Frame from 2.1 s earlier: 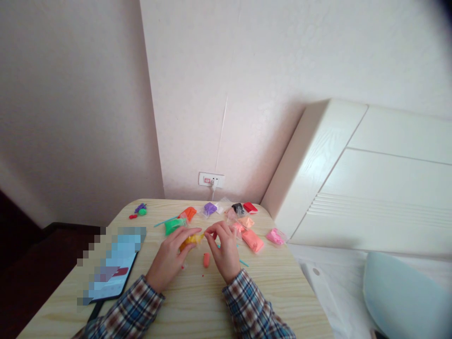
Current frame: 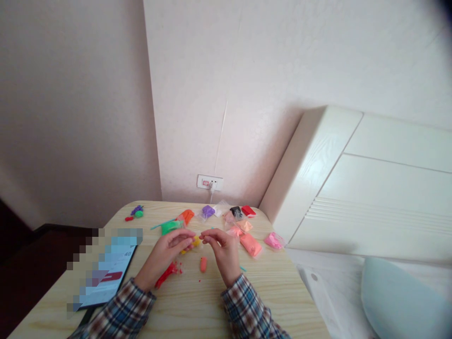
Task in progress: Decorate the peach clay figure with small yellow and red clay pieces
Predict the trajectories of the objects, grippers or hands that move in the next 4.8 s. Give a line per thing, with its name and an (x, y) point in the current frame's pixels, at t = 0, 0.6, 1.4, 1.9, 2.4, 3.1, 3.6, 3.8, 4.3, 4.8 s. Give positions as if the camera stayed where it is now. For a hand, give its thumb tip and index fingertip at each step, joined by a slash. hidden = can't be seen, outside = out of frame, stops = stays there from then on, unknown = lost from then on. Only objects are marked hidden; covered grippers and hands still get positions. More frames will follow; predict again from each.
small yellow clay piece: (200, 236) (194, 245) (195, 248) stops
left hand: (193, 238)/(195, 236) (198, 248)/(199, 246) (196, 249)/(193, 252) (197, 252)/(193, 254) (197, 250)/(195, 251) (198, 251)/(197, 249) (197, 250)/(195, 252) stops
right hand: (205, 236)/(202, 236) (196, 244)/(191, 244) (196, 248)/(195, 252) (198, 249)/(195, 253) (197, 248)/(195, 251) stops

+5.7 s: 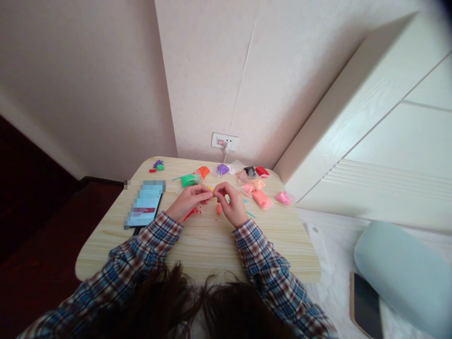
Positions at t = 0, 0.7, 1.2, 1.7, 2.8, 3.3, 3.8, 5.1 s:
right hand: (214, 193)/(214, 195) (217, 189)/(214, 190) (213, 193)/(213, 194) (215, 191)/(215, 195) (234, 181)/(232, 185) (232, 186)/(231, 192) (223, 194)/(225, 197) (227, 199)/(221, 195)

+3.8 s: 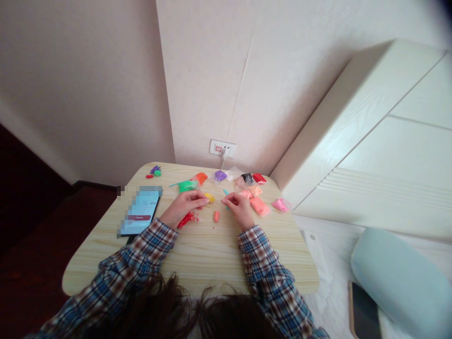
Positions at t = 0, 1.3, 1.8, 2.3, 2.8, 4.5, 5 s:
right hand: (221, 200)/(223, 203) (225, 205)/(219, 201) (213, 206)/(213, 203) (214, 207)/(213, 207) (214, 207)/(212, 207) (280, 235)/(259, 229) unknown

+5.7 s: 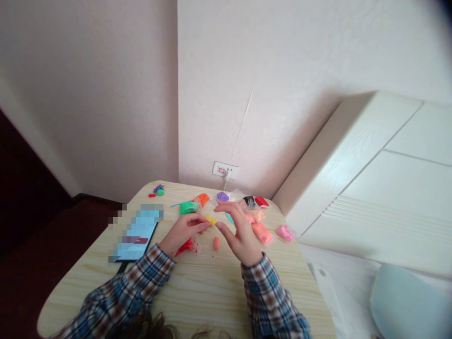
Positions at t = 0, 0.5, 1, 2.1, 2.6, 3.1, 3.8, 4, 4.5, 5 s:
right hand: (217, 224)/(214, 213) (211, 226)/(211, 226) (213, 224)/(211, 227) (215, 225)/(212, 227) (220, 223)/(216, 223) (249, 211)/(246, 215) (231, 218)/(230, 222) (228, 220)/(231, 226) (228, 230)/(224, 231) (229, 229)/(223, 230)

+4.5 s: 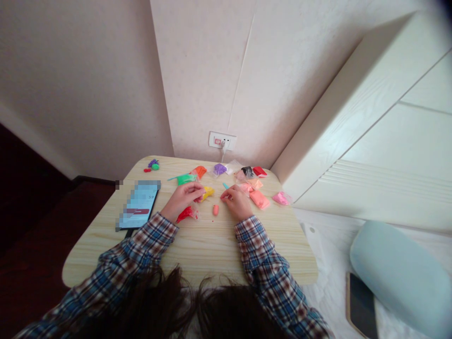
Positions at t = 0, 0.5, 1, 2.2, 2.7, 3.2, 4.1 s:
small yellow clay piece: (204, 190) (206, 192) (210, 194) (206, 189) (198, 182) (200, 185) (202, 186)
left hand: (208, 191)/(205, 193) (209, 193)/(206, 195) (212, 196)/(209, 198) (208, 190)/(206, 193) (200, 182)/(197, 184) (203, 186)/(200, 188) (205, 188)/(202, 190)
right hand: (225, 198)/(221, 200) (226, 197)/(220, 199) (218, 194)/(211, 193) (225, 188)/(222, 189) (227, 185)/(226, 187) (227, 186)/(228, 189) (225, 200)/(223, 200)

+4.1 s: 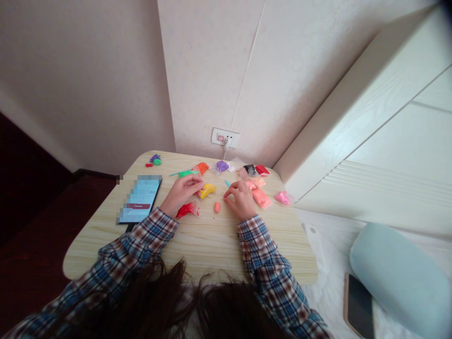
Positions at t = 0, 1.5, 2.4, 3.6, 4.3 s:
small yellow clay piece: (204, 183) (214, 198) (213, 194) (208, 189) (207, 186)
left hand: (207, 184)/(204, 186) (213, 200)/(212, 203) (215, 195)/(212, 197) (211, 191)/(207, 190) (210, 188)/(209, 189)
right hand: (227, 197)/(224, 198) (215, 198)/(212, 199) (226, 190)/(225, 191) (234, 183)/(232, 187) (230, 186)/(229, 189)

